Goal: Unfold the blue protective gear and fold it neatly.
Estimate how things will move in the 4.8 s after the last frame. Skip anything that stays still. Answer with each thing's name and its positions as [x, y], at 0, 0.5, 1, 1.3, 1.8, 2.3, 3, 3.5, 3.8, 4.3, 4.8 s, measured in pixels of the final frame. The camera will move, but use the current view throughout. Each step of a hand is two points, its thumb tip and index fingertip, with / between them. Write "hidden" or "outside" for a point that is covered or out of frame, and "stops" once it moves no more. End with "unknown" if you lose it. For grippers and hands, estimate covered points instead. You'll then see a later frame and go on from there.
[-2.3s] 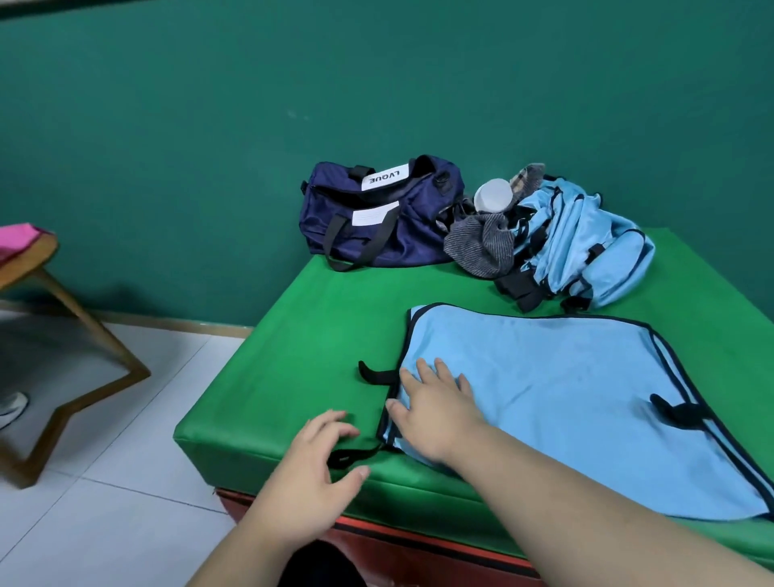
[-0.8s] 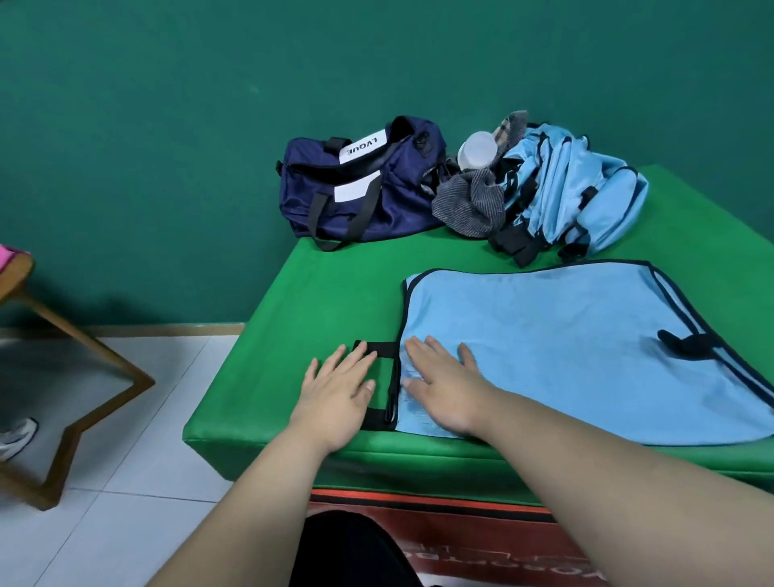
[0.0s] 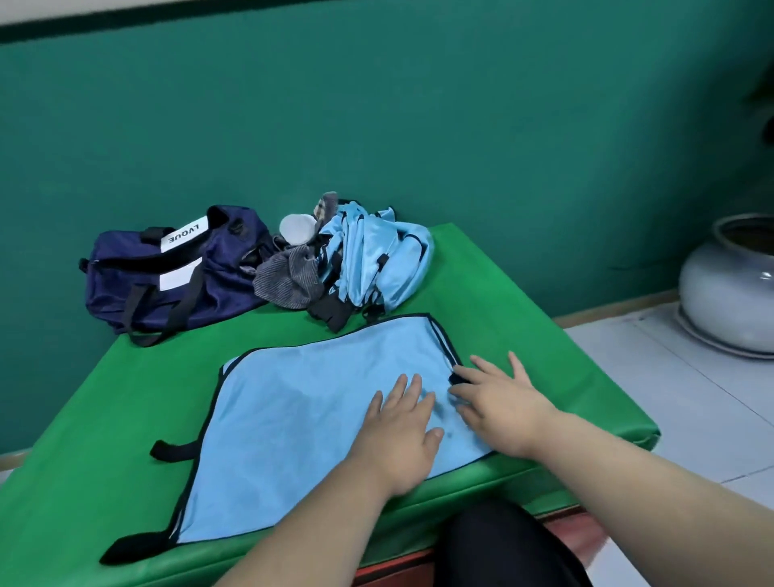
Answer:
left hand: [438, 422]/[431, 384] [448, 431]/[441, 390] [450, 435]/[439, 392] [450, 435]/[439, 391] [432, 419]/[434, 396] [189, 574]/[198, 530] [189, 550]/[189, 530] [179, 560]/[176, 542] [175, 563]/[176, 545] [173, 562]/[167, 555] [177, 556]/[172, 547]
right hand: [456, 403]/[449, 395] [498, 403]/[488, 370] [511, 404]/[492, 375] [510, 405]/[490, 379] [484, 457]/[464, 444] [469, 493]/[455, 466] [502, 471]/[487, 449] [497, 454]/[486, 443] [501, 452]/[492, 440] stops

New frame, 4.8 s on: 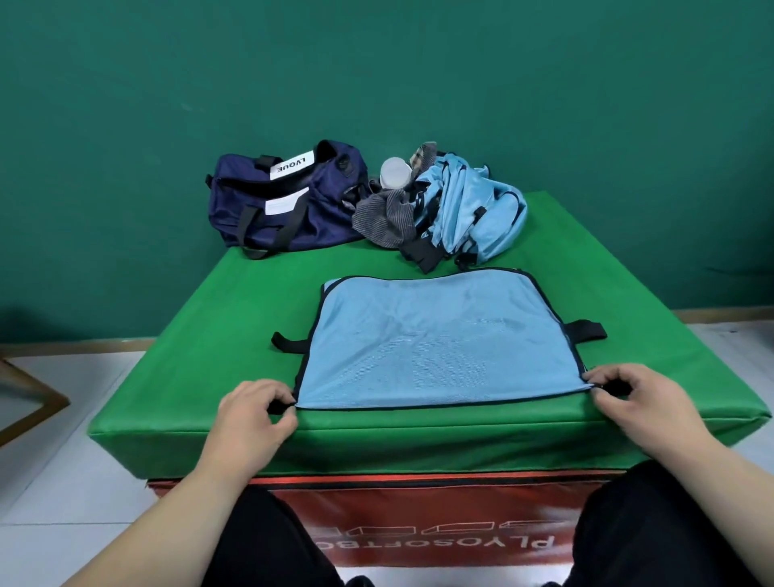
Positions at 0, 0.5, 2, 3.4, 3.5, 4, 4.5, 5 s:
light blue vest with black straps: [438, 340] [439, 352] [427, 333] [370, 330] [366, 314] [349, 248] [380, 235] [360, 117]
left hand: [292, 419]/[295, 408] [282, 437]/[282, 431] [307, 321]/[309, 314] [289, 317]/[268, 285] [275, 284]/[253, 252] [198, 72]/outside [272, 115]/[270, 37] [289, 96]/[280, 0]
right hand: [591, 397]/[588, 387] [610, 410]/[611, 406] [485, 280]/[479, 274] [330, 249]/[315, 246] [335, 220]/[314, 206] [417, 31]/outside [420, 86]/[395, 14] [448, 77]/[419, 8]

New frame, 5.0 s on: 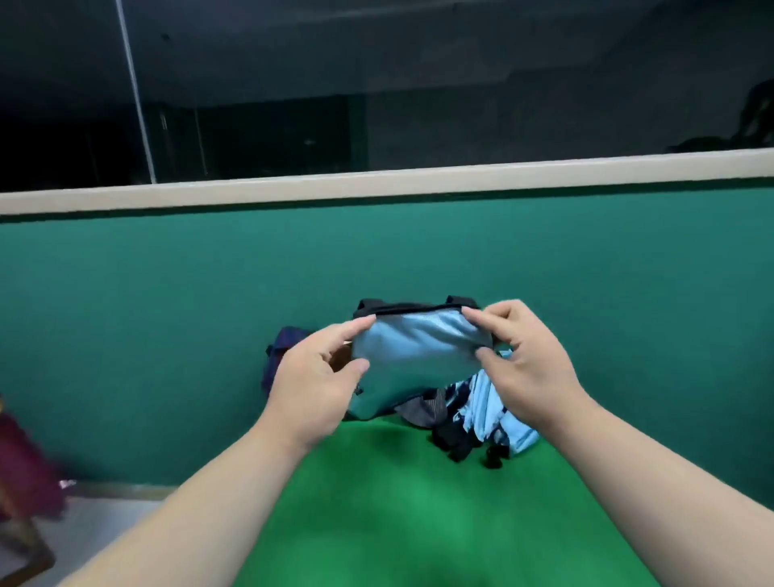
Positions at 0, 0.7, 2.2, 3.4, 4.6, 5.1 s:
light blue vest with black straps: [414, 361] [416, 558] [426, 576] [428, 567] stops
left hand: [369, 364]/[376, 320] outside/[393, 575] [370, 486]/[359, 466] [388, 497]/[395, 488] [390, 507]/[400, 490] [392, 513]/[397, 484]
right hand: [482, 351]/[461, 312] outside/[454, 565] [455, 494]/[448, 493] [444, 488]/[439, 485] [422, 495]/[422, 487] [436, 487]/[433, 480]

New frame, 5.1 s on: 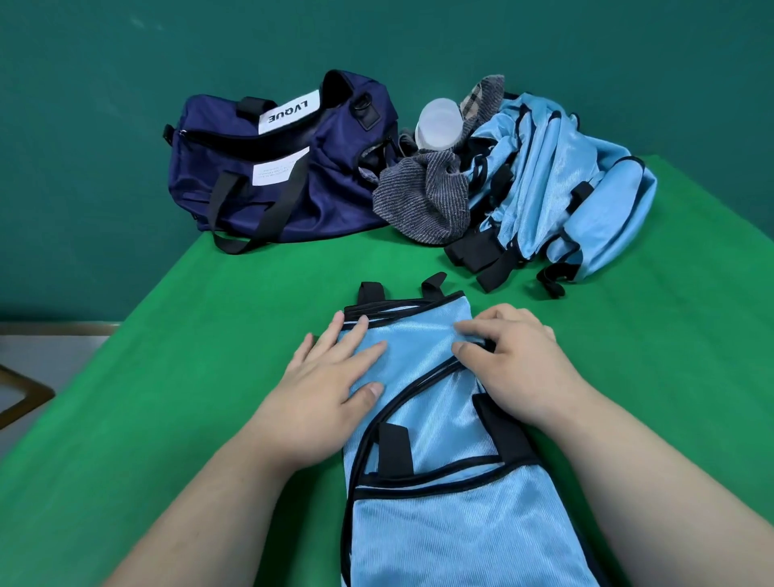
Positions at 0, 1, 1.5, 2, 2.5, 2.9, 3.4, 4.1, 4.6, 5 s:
light blue vest with black straps: [438, 450] [437, 447] [442, 449] [443, 469] [436, 487] [438, 471] [457, 484] [419, 399] [418, 402] [477, 514]
left hand: [380, 376]/[388, 330] [376, 372]/[374, 338] [364, 366]/[379, 347] [362, 480]/[376, 429] outside/[399, 526] outside/[398, 470] [378, 520]/[389, 454] [341, 373]/[357, 313] [355, 372]/[359, 309] [393, 458]/[411, 390]
right hand: [455, 334]/[449, 321] [449, 340]/[437, 321] [463, 346]/[441, 317] [534, 444]/[519, 416] [535, 540]/[510, 510] [516, 495]/[505, 470] [525, 470]/[526, 424] [459, 341]/[433, 306] [448, 346]/[435, 306] [528, 441]/[502, 385]

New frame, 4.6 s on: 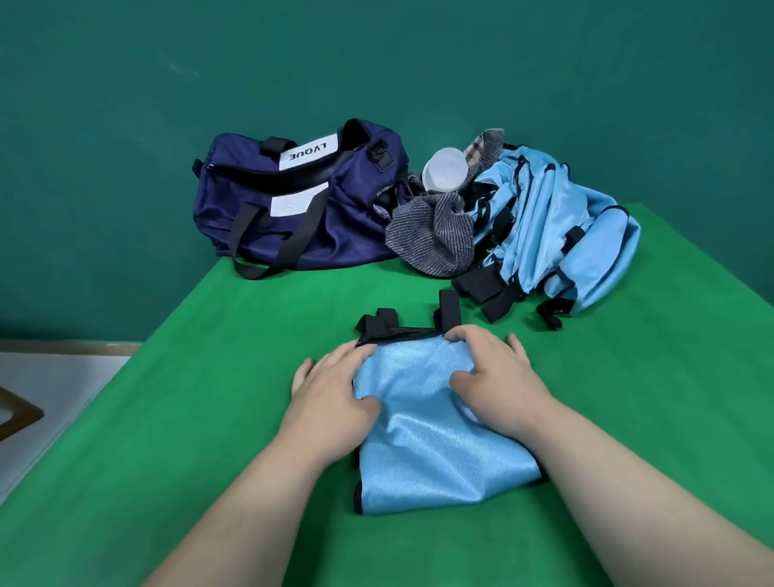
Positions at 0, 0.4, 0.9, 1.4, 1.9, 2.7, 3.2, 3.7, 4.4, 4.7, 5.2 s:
light blue vest with black straps: [429, 424] [488, 525] [490, 535] [484, 530] [479, 527] [491, 545] [512, 554] [500, 536] [520, 551] [503, 510] [504, 500]
left hand: [371, 393]/[376, 335] [412, 472]/[427, 410] [490, 512]/[476, 424] [469, 508]/[461, 408] [449, 500]/[449, 409] outside/[451, 488] outside outside [426, 535]/[420, 522] [438, 486]/[398, 408] [478, 496]/[449, 420]
right hand: [457, 371]/[445, 334] [533, 460]/[510, 407] [505, 499]/[486, 413] [509, 497]/[491, 425] [480, 549]/[487, 410] outside/[518, 518] outside outside [595, 556]/[627, 552] [567, 469]/[586, 468] [555, 448]/[591, 442]

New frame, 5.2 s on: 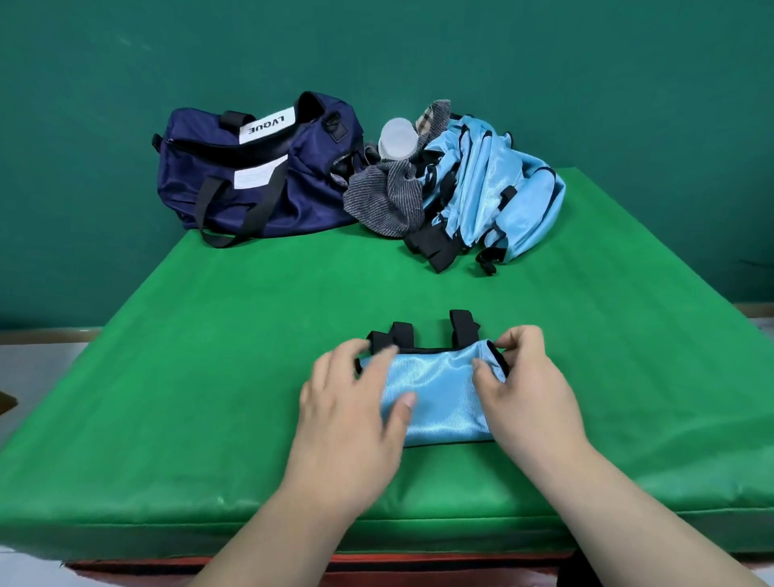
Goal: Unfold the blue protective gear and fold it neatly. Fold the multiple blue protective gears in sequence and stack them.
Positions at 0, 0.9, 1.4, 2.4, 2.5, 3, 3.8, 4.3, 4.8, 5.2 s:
light blue vest with black straps: [435, 395] [429, 395] [416, 386] [262, 267] stops
light blue vest with black straps: [530, 214] [530, 214] [530, 214] [530, 214] [530, 214] [530, 214] [530, 214] [526, 215] [569, 230] [597, 274]
left hand: [410, 385]/[392, 338] [441, 442]/[410, 358] [392, 418]/[376, 382] [233, 287]/[249, 255] [233, 282]/[249, 252] [236, 324]/[221, 278] [503, 308]/[478, 258] [502, 307]/[481, 264] [501, 313]/[478, 269] [508, 383]/[472, 314]
right hand: [476, 355]/[501, 347] [450, 443]/[449, 356] [438, 432]/[437, 349] [268, 285]/[285, 249] [267, 282]/[284, 246] [298, 304]/[317, 243] [539, 274]/[552, 239] [524, 250]/[535, 240] [567, 295]/[585, 276] [575, 370]/[592, 333]

